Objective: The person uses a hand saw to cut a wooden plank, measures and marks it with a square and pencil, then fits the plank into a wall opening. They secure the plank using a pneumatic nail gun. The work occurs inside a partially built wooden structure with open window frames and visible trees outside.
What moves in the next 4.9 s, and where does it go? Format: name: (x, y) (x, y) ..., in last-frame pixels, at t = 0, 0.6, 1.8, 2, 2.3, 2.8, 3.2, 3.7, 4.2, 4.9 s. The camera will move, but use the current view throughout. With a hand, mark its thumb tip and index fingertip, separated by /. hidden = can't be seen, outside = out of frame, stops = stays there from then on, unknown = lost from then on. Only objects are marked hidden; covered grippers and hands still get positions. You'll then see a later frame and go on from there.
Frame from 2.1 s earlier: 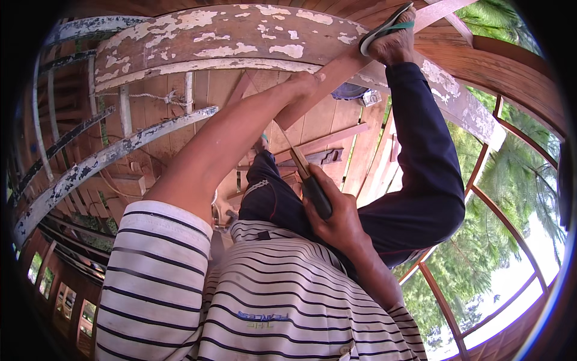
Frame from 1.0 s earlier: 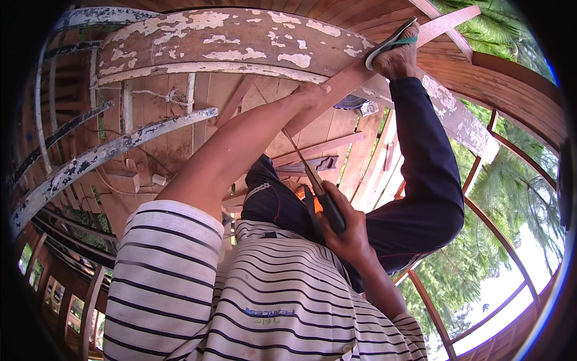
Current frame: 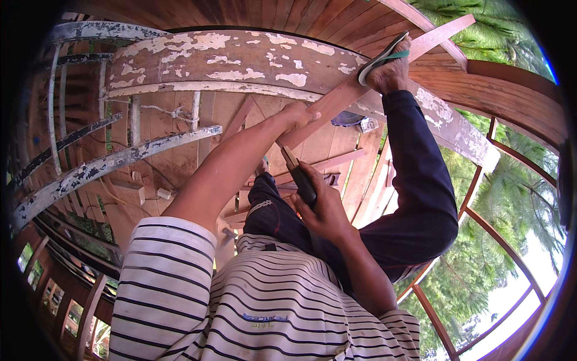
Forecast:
hand saw with black handle: (286, 154) (319, 198) (319, 215) (284, 150) (308, 191) (282, 144) (287, 154) (284, 147) (296, 167) (306, 190)
right hand: (293, 198)/(304, 161) (335, 251)/(346, 213) (332, 270)/(343, 234) (294, 194)/(301, 160) (322, 244)/(330, 206) (297, 196)/(303, 164) (298, 198)/(303, 166) (301, 201)/(308, 167) (309, 215)/(316, 179) (312, 236)/(321, 199)

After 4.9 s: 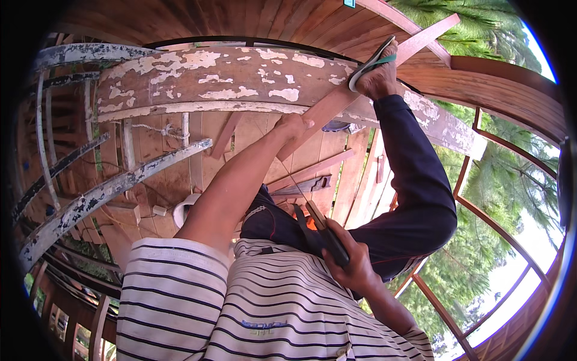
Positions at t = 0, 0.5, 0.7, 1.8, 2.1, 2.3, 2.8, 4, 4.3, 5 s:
hand saw with black handle: (309, 205) (303, 191) (324, 221) (296, 182) (325, 223) (293, 172) (283, 160) (291, 167) (328, 218) (287, 163)
right hand: (319, 246)/(324, 212) (320, 241)/(326, 208) (343, 274)/(351, 239) (308, 222)/(311, 190) (339, 271)/(349, 234) (307, 210)/(310, 178) (297, 196)/(300, 167) (309, 200)/(308, 174) (344, 265)/(346, 236) (301, 206)/(300, 179)

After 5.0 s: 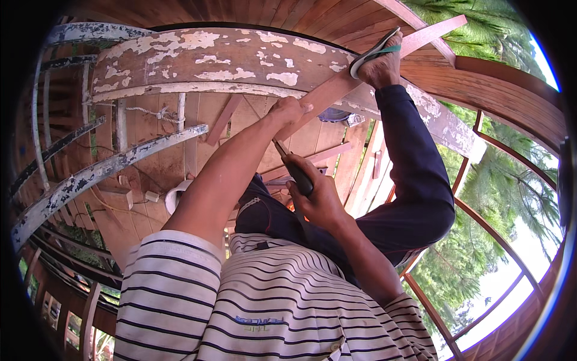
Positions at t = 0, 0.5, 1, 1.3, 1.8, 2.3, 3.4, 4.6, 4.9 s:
hand saw with black handle: (280, 148) (287, 154) (294, 170) (291, 158) (284, 153) (282, 148) (294, 172) (285, 155) (306, 189)
right hand: (294, 194)/(294, 165) (303, 197)/(303, 169) (307, 208)/(309, 178) (306, 197)/(308, 167) (292, 187)/(297, 159) (292, 192)/(297, 162) (308, 218)/(312, 185) (300, 204)/(304, 172) (320, 242)/(325, 207)

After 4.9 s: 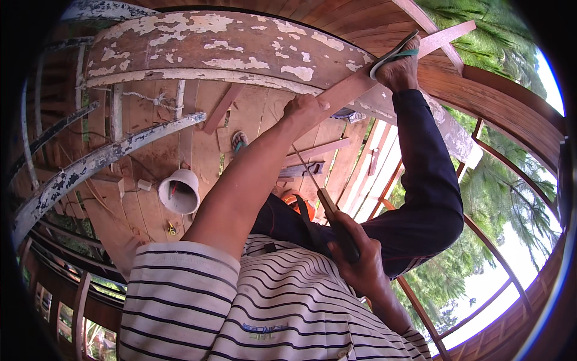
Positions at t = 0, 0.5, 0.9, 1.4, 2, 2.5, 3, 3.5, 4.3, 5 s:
hand saw with black handle: (320, 191) (329, 196) (335, 205) (309, 161) (317, 176) (331, 188) (325, 186) (325, 189) (316, 173) (325, 188)
right hand: (331, 245)/(339, 211) (345, 249)/(353, 215) (351, 263)/(362, 227) (318, 203)/(325, 171) (323, 229)/(336, 191) (344, 237)/(353, 205) (334, 238)/(345, 205) (332, 239)/(346, 206) (325, 226)/(335, 191) (332, 236)/(344, 203)

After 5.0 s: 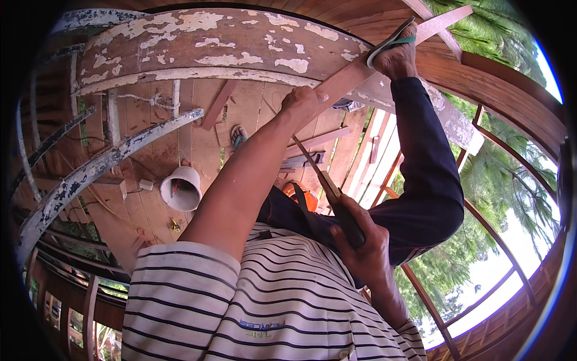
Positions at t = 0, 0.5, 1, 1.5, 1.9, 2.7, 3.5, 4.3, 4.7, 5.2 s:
hand saw with black handle: (325, 182) (295, 145) (296, 146) (328, 162) (320, 190) (292, 147) (294, 144) (414, 170) (473, 232) (408, 252)
left hand: (326, 97)/(309, 101) (326, 97)/(310, 99) (326, 95)/(310, 99) (329, 86)/(310, 89) (326, 94)/(305, 98) (325, 95)/(304, 97) (325, 96)/(304, 100) (303, 209)/(297, 208) (278, 193)/(268, 202) (293, 103)/(303, 64)
right hand: (333, 231)/(344, 197) (303, 187)/(310, 158) (308, 188)/(314, 160) (332, 195)/(340, 170) (345, 242)/(349, 208) (304, 185)/(310, 157) (297, 178)/(303, 155) (424, 318)/(462, 269) (450, 318)/(465, 296) (401, 290)/(407, 283)

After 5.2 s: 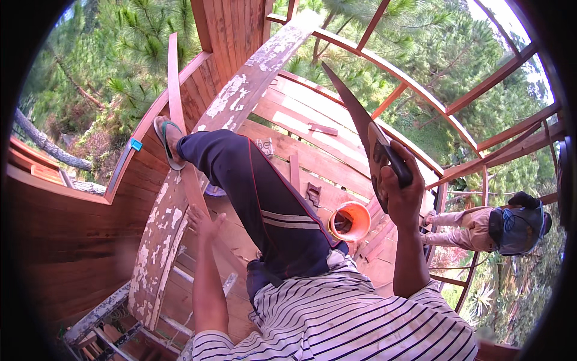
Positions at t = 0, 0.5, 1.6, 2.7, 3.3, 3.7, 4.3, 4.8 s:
hand saw with black handle: (368, 134) (357, 170) (356, 228) (357, 198) hidden hidden hidden hidden
long narrow reddish wooden plank: (188, 170) (184, 138) (155, 150) (179, 125) (157, 97) (153, 63) (137, 83) (116, 280)
left hand: (219, 217)/(191, 204) (206, 231)/(188, 208) (195, 264)/(174, 244) (226, 232)/(202, 217) (170, 224)/(148, 228) (164, 280)/(152, 290) outside unknown
right hand: (385, 166)/(391, 147) (365, 180)/(365, 174) (329, 232)/(335, 227) (252, 170)/(252, 161) (214, 185)/(188, 175) (200, 151)/(187, 151) (183, 196)/(169, 186) (136, 256)/(119, 244)

